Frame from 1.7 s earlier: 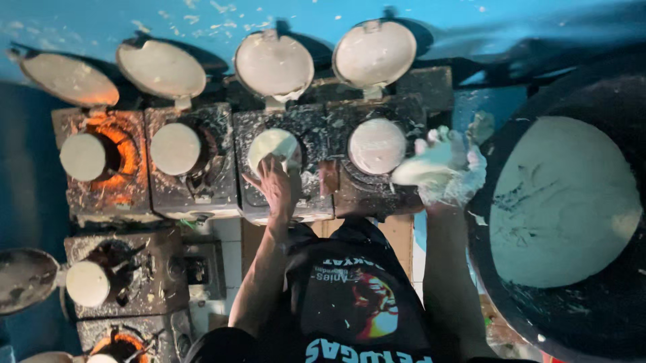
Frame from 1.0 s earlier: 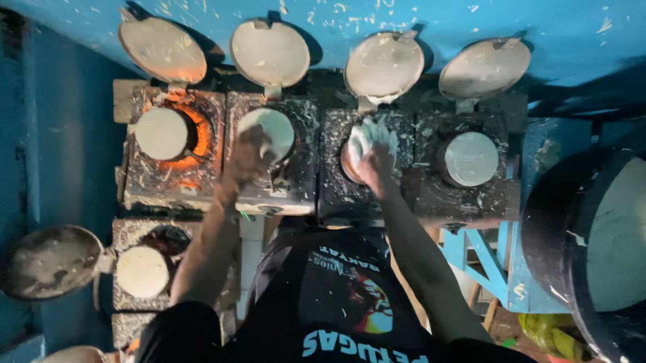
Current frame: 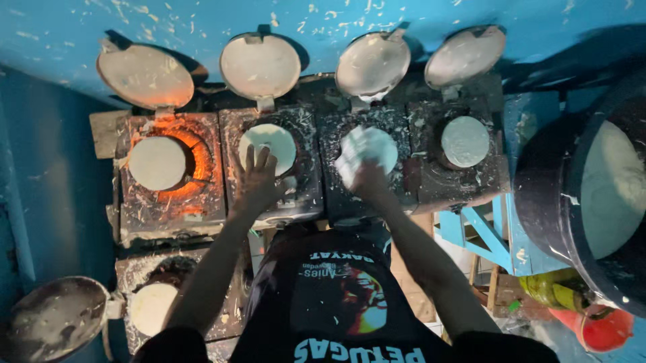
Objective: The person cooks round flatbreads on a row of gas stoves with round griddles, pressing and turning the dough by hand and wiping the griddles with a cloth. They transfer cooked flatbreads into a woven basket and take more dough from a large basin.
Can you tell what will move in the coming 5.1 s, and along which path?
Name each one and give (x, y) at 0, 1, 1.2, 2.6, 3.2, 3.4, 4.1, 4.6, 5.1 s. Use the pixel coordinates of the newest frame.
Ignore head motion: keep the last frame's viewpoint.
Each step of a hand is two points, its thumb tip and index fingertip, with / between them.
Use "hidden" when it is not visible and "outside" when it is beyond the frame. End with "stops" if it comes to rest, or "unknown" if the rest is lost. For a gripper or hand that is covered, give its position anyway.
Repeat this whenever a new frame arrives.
lump of white dough: (365, 151) (411, 178) (420, 176) (285, 131) (295, 124) (296, 147) (324, 112) (170, 153) (159, 146)
stack of round flatbreads: (268, 149) (267, 148) (259, 143) (155, 305) (157, 309) (139, 306) (128, 310) (128, 310) (145, 310)
thin round flatbread: (156, 163) (156, 163) (156, 163) (156, 163) (156, 163) (156, 163) (150, 150) (103, 287) (149, 307)
left hand: (285, 183)/(273, 157) (282, 170)/(265, 146) (251, 164)/(242, 147) (193, 321)/(163, 311) (175, 327)/(142, 324) (161, 289)/(139, 279) (159, 173)/(150, 158) (141, 308)/(119, 300) (199, 308)/(175, 306)
right hand: (354, 173)/(354, 159) (418, 164)/(408, 155) (421, 168)/(407, 160) (287, 144)/(295, 140) (284, 132)/(290, 126) (290, 149)/(292, 141) (325, 87)/(307, 94) (172, 155)/(158, 152) (159, 159)/(143, 143)

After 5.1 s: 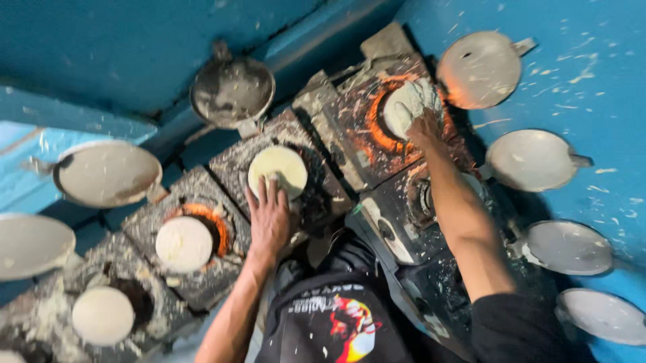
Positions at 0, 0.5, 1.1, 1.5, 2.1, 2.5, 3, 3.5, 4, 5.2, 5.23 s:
lump of white dough: (412, 107) (406, 110) (462, 99) (462, 137) (275, 163) (293, 159) (271, 174) (285, 159) (334, 116) (188, 225) (190, 227)
stack of round flatbreads: (278, 172) (277, 170) (275, 170) (276, 172) (163, 216) (175, 240) (180, 236) (179, 231) (182, 236) (82, 321) (82, 321)
left hand: (289, 211)/(281, 190) (286, 200)/(279, 177) (274, 200)/(270, 181) (283, 207)/(273, 184) (187, 241)/(176, 219) (197, 266)/(188, 248) (204, 256)/(199, 237) (203, 252)/(186, 231) (210, 269)/(188, 242) (111, 334)/(100, 323) (112, 335)/(101, 323)
right hand: (401, 113)/(406, 92) (391, 105)/(402, 89) (470, 80)/(458, 79) (492, 118)/(457, 108) (263, 172)/(257, 160) (293, 169)/(294, 154) (255, 184)/(243, 162) (267, 160)/(266, 138) (333, 109)/(332, 99) (183, 236)/(174, 219) (188, 238)/(178, 221)

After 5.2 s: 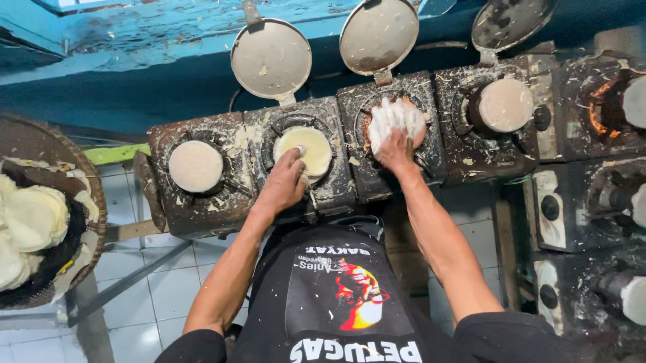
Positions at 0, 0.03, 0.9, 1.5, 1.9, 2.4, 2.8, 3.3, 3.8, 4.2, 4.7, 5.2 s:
lump of white dough: (396, 122) (395, 125) (406, 117) (426, 112) (446, 122) (369, 166) (295, 184) (361, 202) (425, 216) (435, 213) (420, 180) (309, 159)
stack of round flatbreads: (303, 153) (302, 154) (303, 154) (304, 152) (303, 154) (232, 134) (187, 162) (192, 166) (192, 166) (192, 166) (192, 166) (188, 161)
thin round flatbread: hidden hidden hidden hidden hidden (302, 156) (302, 156) (302, 156) (302, 156) (302, 156) (257, 143) (186, 157)
left hand: (303, 181)/(303, 166) (302, 182)/(302, 167) (317, 186)/(310, 167) (314, 177)/(306, 162) (326, 179)/(310, 162) (223, 144)/(218, 133) (204, 187)/(201, 172) (261, 200)/(265, 176) (331, 186)/(316, 161) (305, 161)/(285, 142) (243, 144)/(231, 140) (201, 180)/(189, 162)
right hand: (384, 130)/(388, 110) (385, 134)/(389, 114) (387, 119)/(403, 97) (458, 84)/(437, 77) (482, 95)/(455, 94) (368, 143)/(353, 153) (296, 178)/(283, 174) (370, 178)/(352, 171) (438, 202)/(421, 186) (454, 201)/(434, 180) (437, 165)/(409, 154) (300, 174)/(291, 163)

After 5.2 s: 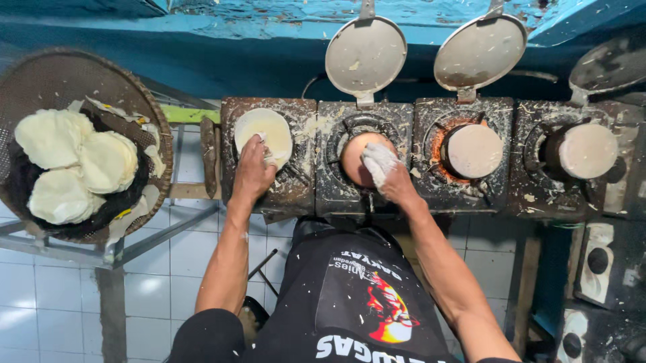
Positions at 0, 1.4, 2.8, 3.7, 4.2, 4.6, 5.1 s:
lump of white dough: (380, 162) (378, 157) (413, 190) (321, 203) (299, 220) (314, 219) (305, 170)
stack of round flatbreads: (262, 139) (267, 143) (270, 133) (69, 136) (56, 140) stops
left hand: (269, 160)/(263, 140) (274, 174)/(271, 154) (268, 155)/(263, 145) (42, 147)/(18, 135) (109, 153)/(97, 140) (284, 151)/(281, 119) (243, 225)/(254, 218)
right hand: (366, 175)/(361, 163) (364, 155)/(372, 147) (431, 170)/(403, 164) (318, 240)/(323, 222) (308, 197)/(302, 182) (321, 205)/(314, 192) (295, 162)/(294, 151)

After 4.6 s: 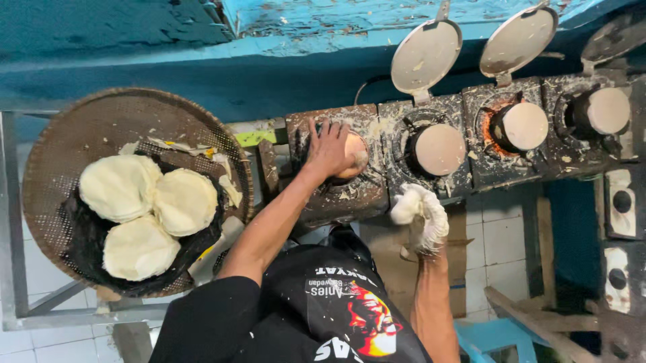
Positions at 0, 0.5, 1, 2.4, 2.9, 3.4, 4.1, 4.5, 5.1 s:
lump of white dough: (419, 212) (391, 169) (349, 151) (381, 139) (406, 177) (534, 344) outside outside outside
left hand: (353, 157)/(345, 127) (327, 237)/(335, 227) (269, 271)/(271, 261) (291, 175)/(306, 173) (294, 176)/(297, 172) (485, 283)/(490, 274) outside outside outside
right hand: (428, 197)/(408, 188) (381, 163)/(374, 154) (339, 161)/(348, 151) (413, 111)/(381, 112) (432, 165)/(403, 154) (555, 342)/(539, 319) outside outside outside

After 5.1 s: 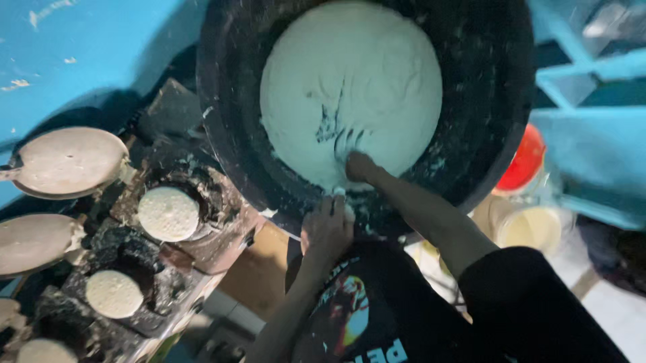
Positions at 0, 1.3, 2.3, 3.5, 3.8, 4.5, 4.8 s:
lump of white dough: (350, 143) (519, 146) (430, 94) (276, 265) (290, 236) (166, 183) (194, 179)
thin round flatbread: (168, 214) (168, 214) (168, 214) (168, 214) (165, 209) (112, 283) (105, 287)
left hand: (349, 215)/(340, 194) (346, 203)/(349, 183) (340, 203)/(340, 185) (140, 160)/(129, 152) (175, 187)/(165, 159) (104, 287)/(65, 288) (123, 285)/(96, 285)
right hand: (348, 169)/(352, 168) (503, 165)/(472, 147) (461, 61)/(424, 71) (287, 269)/(261, 247) (278, 240)/(273, 223) (164, 203)/(161, 194) (197, 201)/(203, 183)

